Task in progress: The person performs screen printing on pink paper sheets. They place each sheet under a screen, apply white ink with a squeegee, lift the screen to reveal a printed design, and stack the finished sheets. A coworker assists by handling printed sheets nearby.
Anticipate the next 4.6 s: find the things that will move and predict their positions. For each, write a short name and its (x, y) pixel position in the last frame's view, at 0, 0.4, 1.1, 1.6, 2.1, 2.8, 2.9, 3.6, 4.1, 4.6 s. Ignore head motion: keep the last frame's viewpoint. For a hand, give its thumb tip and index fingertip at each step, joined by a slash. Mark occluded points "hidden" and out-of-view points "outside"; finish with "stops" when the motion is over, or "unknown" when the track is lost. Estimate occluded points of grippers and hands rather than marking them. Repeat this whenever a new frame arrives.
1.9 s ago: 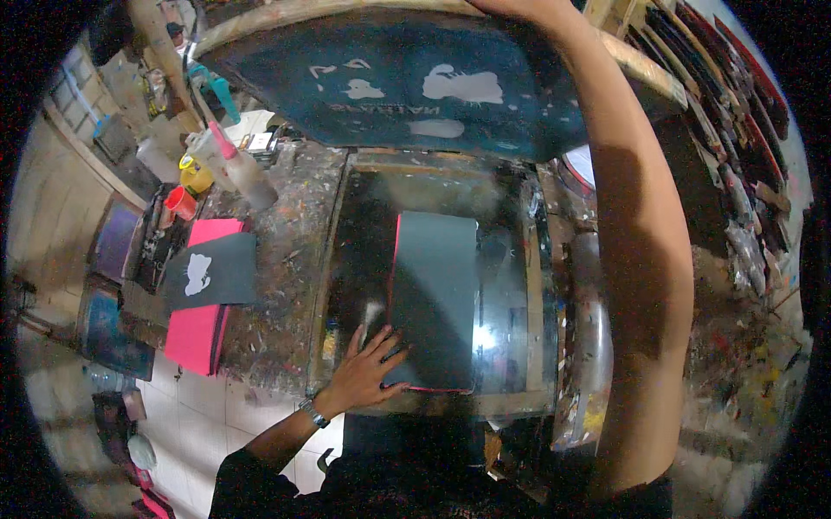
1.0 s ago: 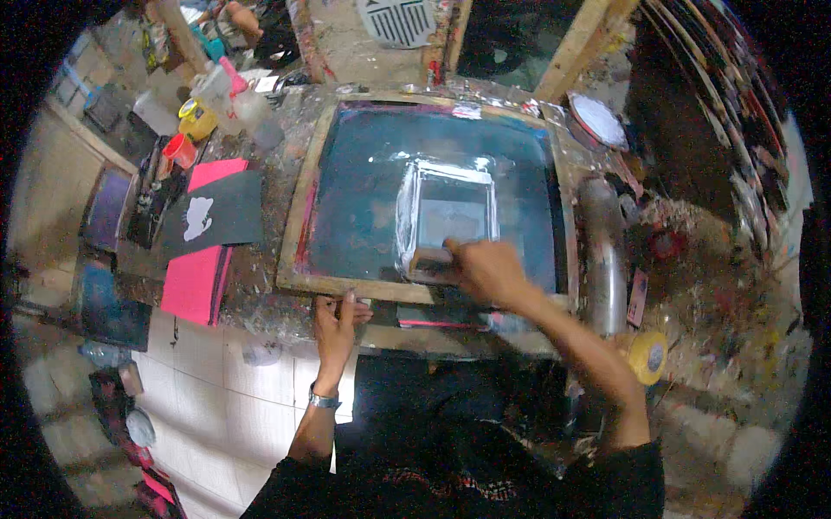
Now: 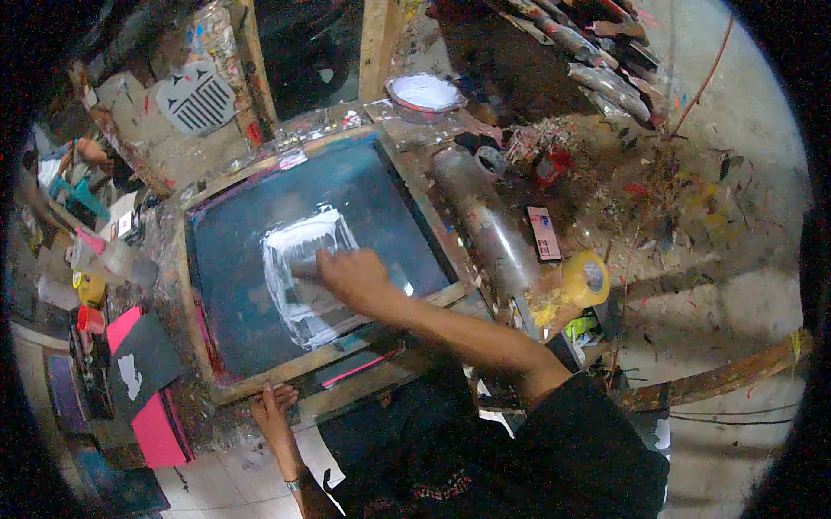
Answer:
wooden screen printing frame: (318, 257) (318, 250) (308, 261) (306, 261) (309, 261) (316, 258) (316, 257) (295, 257) stops
wooden squeegee: (316, 269) (308, 300) (316, 327) (310, 320) (308, 319) (309, 313) (308, 310) (302, 229) (291, 199) (327, 288)
left hand: (265, 384)/(273, 386) (256, 380)/(260, 382) (246, 395)/(255, 399) (243, 399)/(252, 403) (248, 396)/(256, 398) (253, 392)/(262, 393) (254, 392)/(262, 392) (273, 378)/(282, 379) (279, 381)/(287, 382) (278, 384)/(283, 385)
right hand: (326, 273)/(327, 254) (311, 329)/(314, 301) (312, 341)/(311, 332) (300, 339)/(302, 335) (312, 334)/(304, 328) (312, 321)/(304, 309) (316, 317)/(304, 303) (301, 245)/(302, 219) (293, 214)/(296, 189) (335, 290)/(329, 270)

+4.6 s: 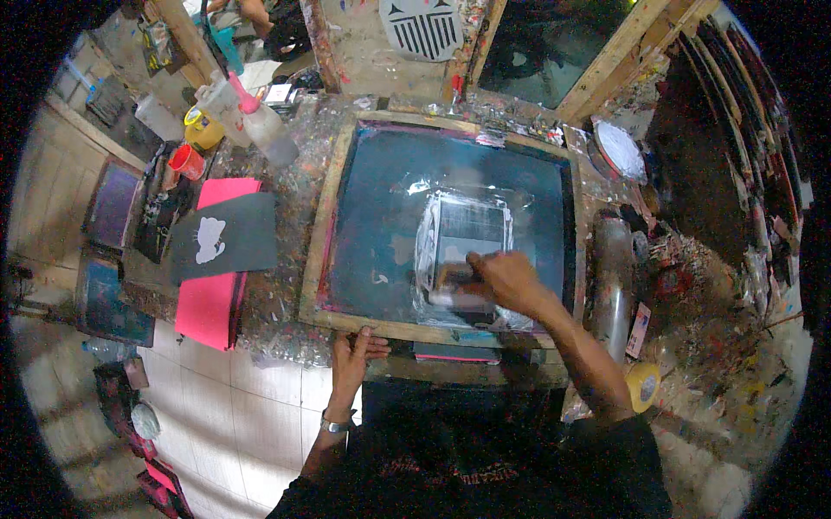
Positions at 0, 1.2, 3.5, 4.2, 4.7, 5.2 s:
wooden screen printing frame: (448, 227) (474, 192) (476, 62) (498, 109) (462, 235) (453, 232)
wooden squeegee: (462, 274) (524, 153) hidden hidden (459, 277) (468, 211)
left hand: (364, 328)/(365, 329) (371, 239)/(357, 228) (438, 361)/(437, 319) (440, 354)/(440, 311) (364, 310)/(365, 309) (367, 324)/(366, 325)
right hand: (469, 280)/(473, 259) (502, 185)/(564, 155) outside (515, 22)/(559, 22) (456, 286)/(477, 265) (464, 217)/(473, 203)

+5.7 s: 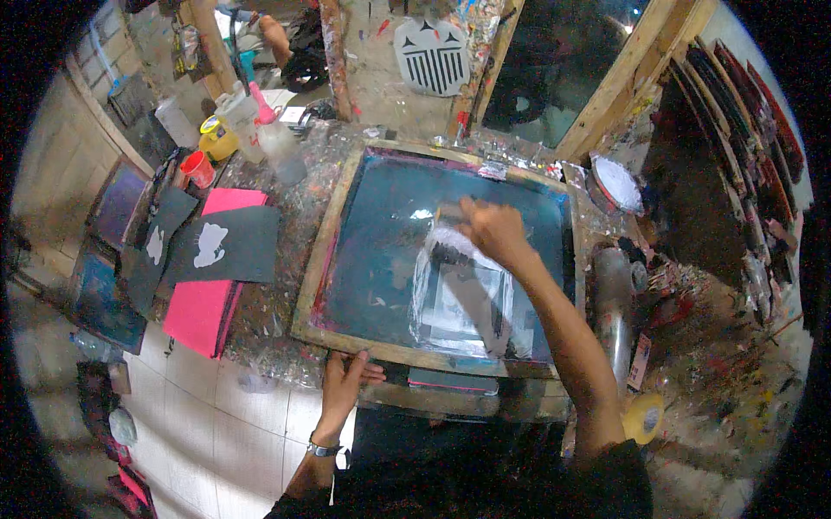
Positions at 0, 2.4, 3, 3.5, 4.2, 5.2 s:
wooden screen printing frame: (444, 254) (502, 98) (496, 73) (499, 65) (481, 63) (489, 83)
dark gray sheet: (452, 381) (452, 381) (452, 381) (452, 381) (441, 287) (228, 244)
left hand: (361, 351)/(359, 351) (490, 507)/(559, 445) (424, 239)/(417, 206) (415, 231)/(416, 220) (394, 222)/(391, 223) (188, 260)/(166, 259)
right hand: (453, 229)/(465, 209) (592, 33)/(591, 16) outside/(554, 1) outside/(556, 9) outside/(561, 6) outside/(568, 7)

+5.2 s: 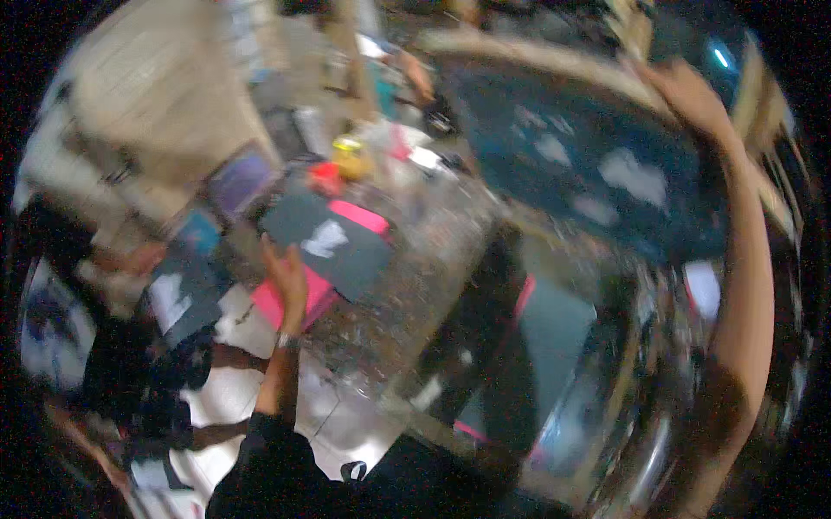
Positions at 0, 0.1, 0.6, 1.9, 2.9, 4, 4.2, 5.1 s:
wooden screen printing frame: (591, 156) (606, 174) hidden (526, 318) (522, 314) (568, 184) (563, 171) hidden
wooden squeegee: hidden hidden hidden (507, 383) (522, 346) (645, 115) hidden hidden
dark gray sheet: (530, 363) (530, 363) (530, 363) (530, 363) (530, 363) (519, 367) (415, 337) (296, 300)
left hand: (289, 243)/(269, 234) (383, 319)/(375, 289) (464, 430)/(483, 402) (418, 371)/(414, 370) (413, 375)/(411, 375) (507, 306)/(509, 288) (359, 305)/(354, 297) (471, 433)/(484, 401)

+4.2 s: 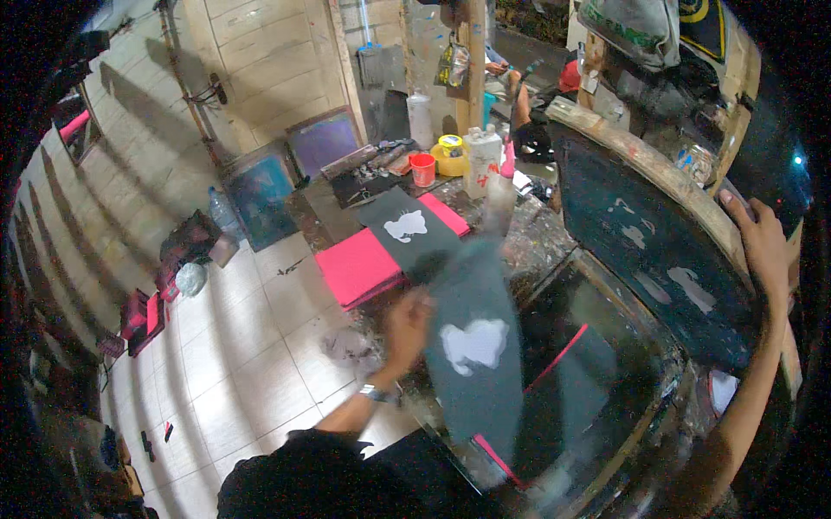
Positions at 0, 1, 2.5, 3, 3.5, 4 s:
wooden screen printing frame: (656, 247) hidden (572, 362) (571, 361) (572, 361) (565, 362)
wooden squeegee: hidden hidden (596, 353) (617, 337) (557, 393) (531, 415)
dark gray sheet: (475, 348) (379, 273) (379, 273) (379, 273) hidden hidden
left hand: (436, 299)/(433, 291) (483, 453)/(507, 429) (468, 395)/(464, 385) (464, 398)/(464, 395) stops

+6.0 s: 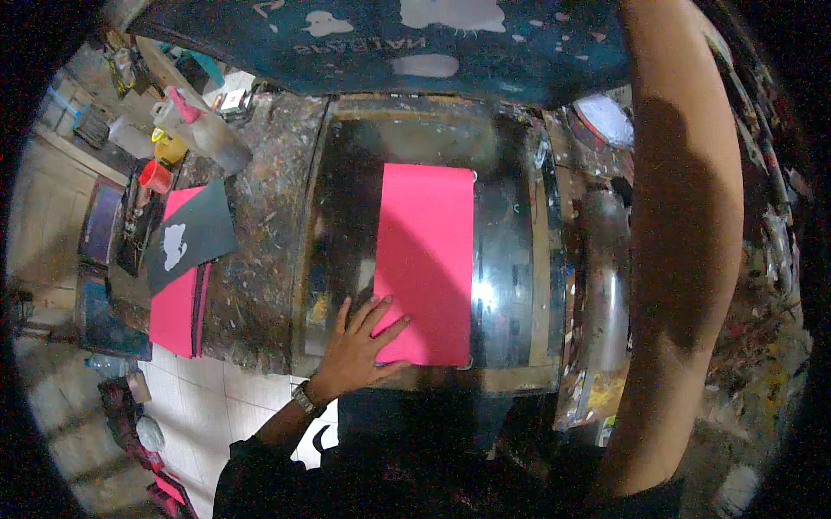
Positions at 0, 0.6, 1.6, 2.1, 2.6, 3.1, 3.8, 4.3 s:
wooden screen printing frame: (396, 42) (401, 33) (401, 214) (408, 218) (344, 155) (373, 37) (385, 21) hidden
wooden squeegee: hidden hidden (419, 167) (418, 312) (431, 85) hidden hidden hidden
pink sheet: (425, 265) (425, 265) (425, 265) (425, 265) (425, 265) (422, 257) (317, 298) (175, 255)
left hand: (407, 363)/(406, 316) (408, 355)/(403, 311) (329, 333)/(327, 326) (325, 332)/(327, 327) (294, 214)/(281, 205) (396, 159)/(384, 161) (258, 280)/(238, 266) (239, 314)/(211, 290)
right hand: outside outside (425, 189)/(430, 163) (426, 322)/(435, 302) (387, 115)/(488, 92) outside outside unknown

